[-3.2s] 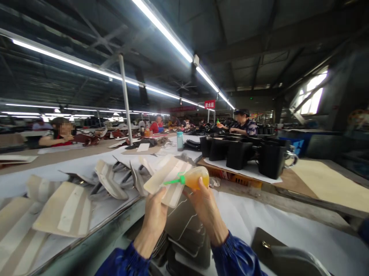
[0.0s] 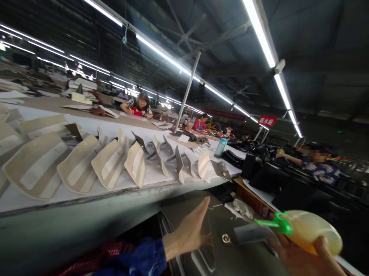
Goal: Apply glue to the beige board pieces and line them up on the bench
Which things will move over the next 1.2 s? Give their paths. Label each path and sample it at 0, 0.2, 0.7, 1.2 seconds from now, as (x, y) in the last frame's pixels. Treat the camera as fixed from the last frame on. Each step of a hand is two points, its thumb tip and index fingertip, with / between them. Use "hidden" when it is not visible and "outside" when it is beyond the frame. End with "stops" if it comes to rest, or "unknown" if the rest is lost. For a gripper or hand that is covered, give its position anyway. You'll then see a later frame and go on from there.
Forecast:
glue bottle with green nozzle: (308, 232) (263, 202) (292, 206) (304, 217)
beige board piece with dark backing: (242, 245) (222, 241) (213, 215) (201, 223)
left hand: (211, 241)/(208, 198) (195, 234)/(221, 219) (181, 199)/(184, 197) (182, 214)/(181, 206)
right hand: (315, 235)/(287, 223) (270, 198)/(252, 189) (305, 208)/(276, 188) (318, 221)/(298, 198)

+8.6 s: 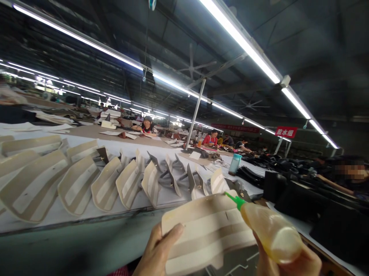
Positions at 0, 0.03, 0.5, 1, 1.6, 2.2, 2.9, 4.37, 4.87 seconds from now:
glue bottle with green nozzle: (270, 231) (274, 232) (262, 230) (259, 235) (270, 232) (269, 230) (272, 226) hidden (255, 220)
beige board piece with dark backing: (206, 232) (206, 231) (200, 230) (203, 232) (203, 233) (202, 232) (201, 232) (196, 228) (195, 225)
right hand: (252, 228)/(284, 238) (256, 225)/(289, 239) (250, 236)/(276, 241) (253, 234)/(277, 237) (260, 229)/(284, 235) (260, 230)/(283, 234) (259, 227)/(284, 233) unknown

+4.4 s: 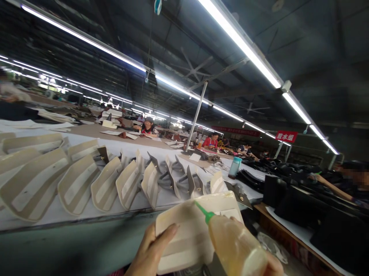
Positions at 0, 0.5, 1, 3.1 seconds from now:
glue bottle with green nozzle: hidden (255, 226) (290, 230) hidden
left hand: (174, 222)/(172, 212) (175, 221)/(176, 212) (173, 219)/(171, 208) (176, 225)/(174, 221)

